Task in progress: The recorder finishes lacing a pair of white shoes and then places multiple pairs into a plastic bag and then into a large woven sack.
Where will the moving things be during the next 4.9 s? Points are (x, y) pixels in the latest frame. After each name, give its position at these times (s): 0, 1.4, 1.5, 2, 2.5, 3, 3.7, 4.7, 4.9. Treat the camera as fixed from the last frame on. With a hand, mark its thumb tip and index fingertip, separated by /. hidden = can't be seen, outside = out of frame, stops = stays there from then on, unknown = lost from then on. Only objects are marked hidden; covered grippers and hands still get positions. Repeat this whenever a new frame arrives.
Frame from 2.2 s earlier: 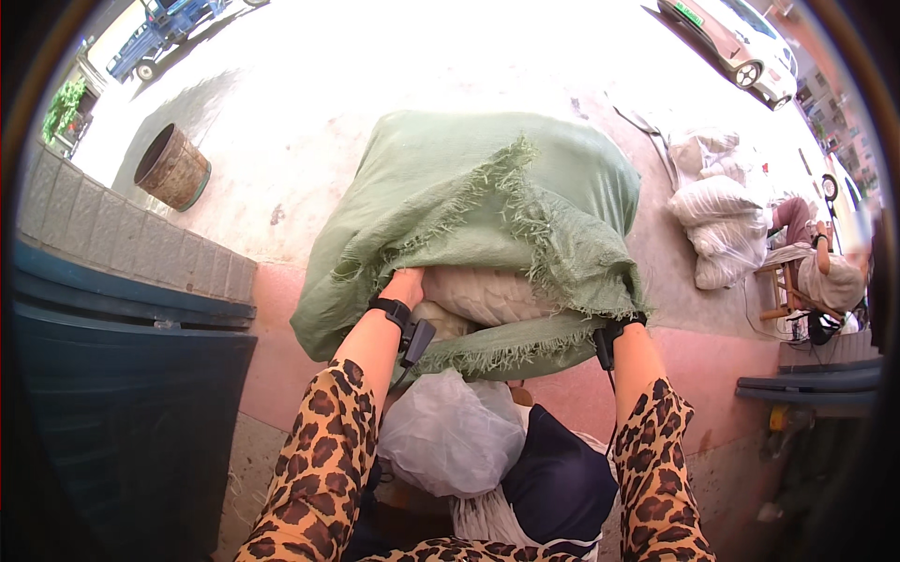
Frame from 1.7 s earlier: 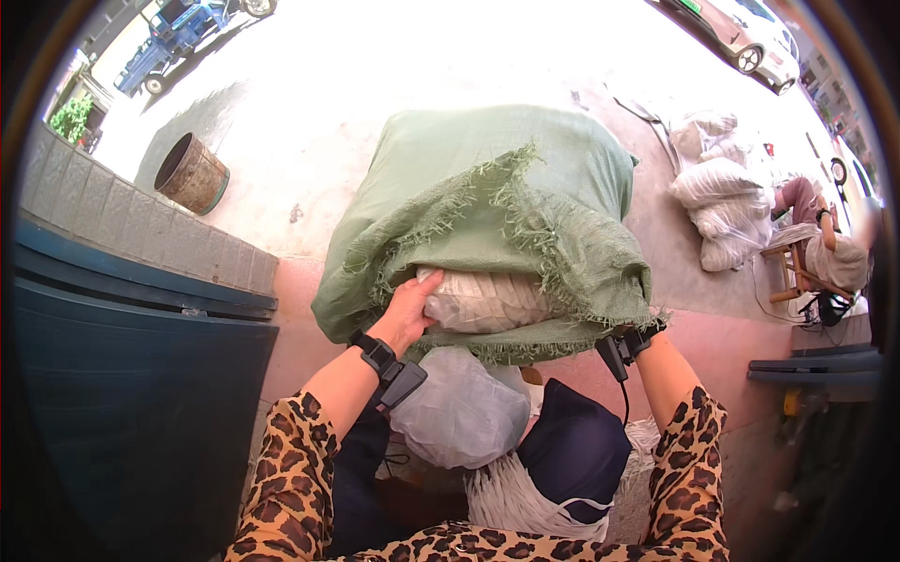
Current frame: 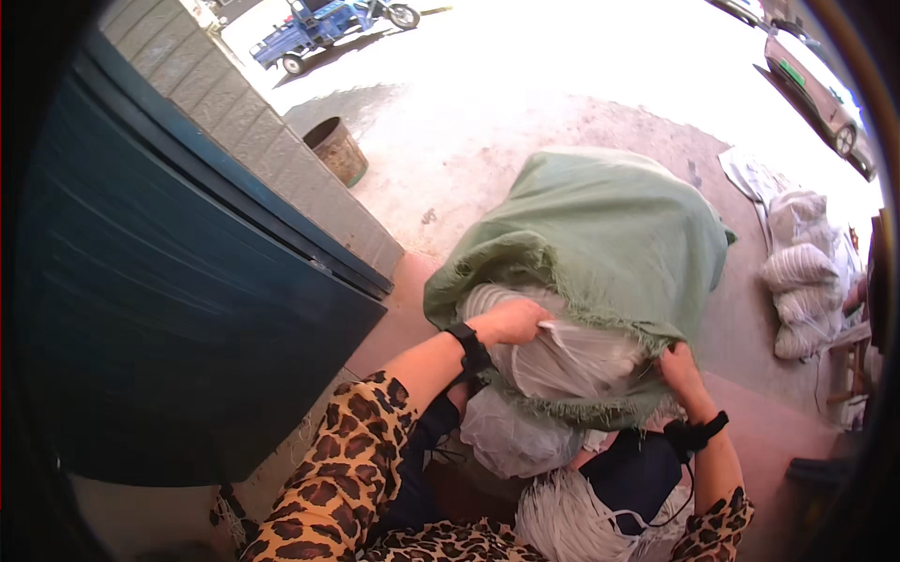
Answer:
green woven sack: (598, 253) (614, 256) (630, 252) (611, 252) (598, 252) stops
knotted plastic bag of white shoe uppers: (562, 351) (530, 324) (539, 318) (514, 336) (487, 349) (485, 350) (489, 354) (476, 313) (462, 296)
left hand: (537, 332)/(551, 322) (461, 248)/(466, 246) (460, 245)/(465, 243) (425, 267)/(430, 265) (400, 302)/(407, 296) (395, 325)/(392, 312) (445, 391)/(450, 386) (441, 356)/(457, 335) (431, 370)/(452, 301)
right hand: (658, 351)/(656, 348) (632, 419)/(644, 399) (663, 409)/(674, 388) (634, 309)/(651, 282) (661, 331)/(650, 335) (594, 322)/(587, 339) (599, 324)/(577, 337) (581, 315)/(539, 314) (557, 313)/(509, 307)

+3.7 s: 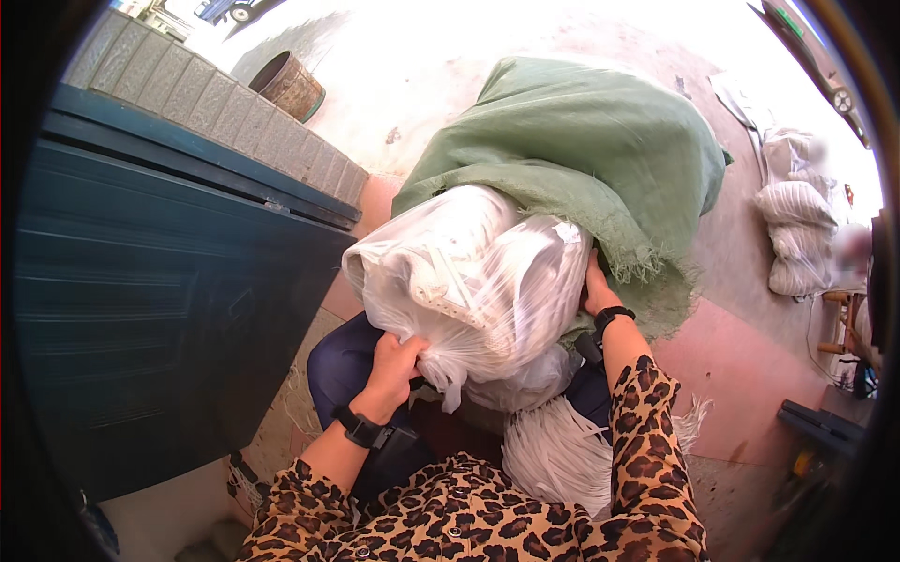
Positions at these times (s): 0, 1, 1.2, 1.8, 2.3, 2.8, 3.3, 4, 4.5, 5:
green woven sack: (584, 162) (584, 162) (584, 162) (584, 162) (584, 162) (584, 162) (563, 172) (570, 154) (575, 153) (564, 148)
knotted plastic bag of white shoe uppers: (471, 288) (454, 253) (433, 249) (719, 257) (726, 297) (698, 310) (696, 285) stops
plastic bag of white shoe uppers: hidden hidden hidden hidden hidden hidden hidden (513, 206) (513, 206) (491, 213)
left hand: (426, 341)/(431, 333) (412, 333)/(431, 298) (394, 444)/(412, 304) (741, 287)/(744, 264) (721, 345)/(717, 335) (649, 289)/(639, 284) (518, 261)/(514, 258) (485, 178)/(475, 158) (463, 167)/(451, 146) (460, 143)/(444, 129)
right hand: (590, 246)/(565, 259) (573, 240)/(525, 239) (550, 241)/(490, 237) (720, 323)/(706, 287) (725, 368)/(713, 343) (706, 361)/(690, 360) (665, 307)/(661, 317) (554, 158)/(558, 162) (534, 178)/(540, 171) (494, 199)/(503, 194)

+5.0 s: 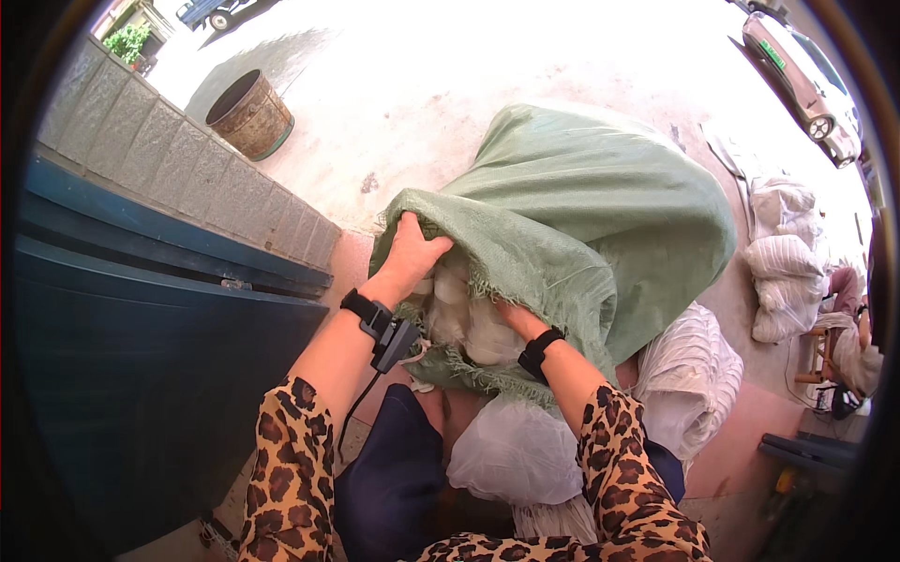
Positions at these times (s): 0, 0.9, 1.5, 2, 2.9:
green woven sack: (562, 232) (555, 255) (550, 260) (553, 247) (563, 250)
plastic bag of white shoe uppers: (475, 316) (471, 353) (469, 385) (480, 384) (456, 364)
left hand: (443, 242)/(419, 215) (446, 336)/(440, 307) (431, 428)/(425, 385) (458, 440)/(440, 401) (399, 458)/(398, 432)
right hand: (482, 306)/(491, 295) (456, 380)/(453, 370) (452, 425)/(451, 415) (481, 266)/(480, 254) (500, 327)/(501, 286)

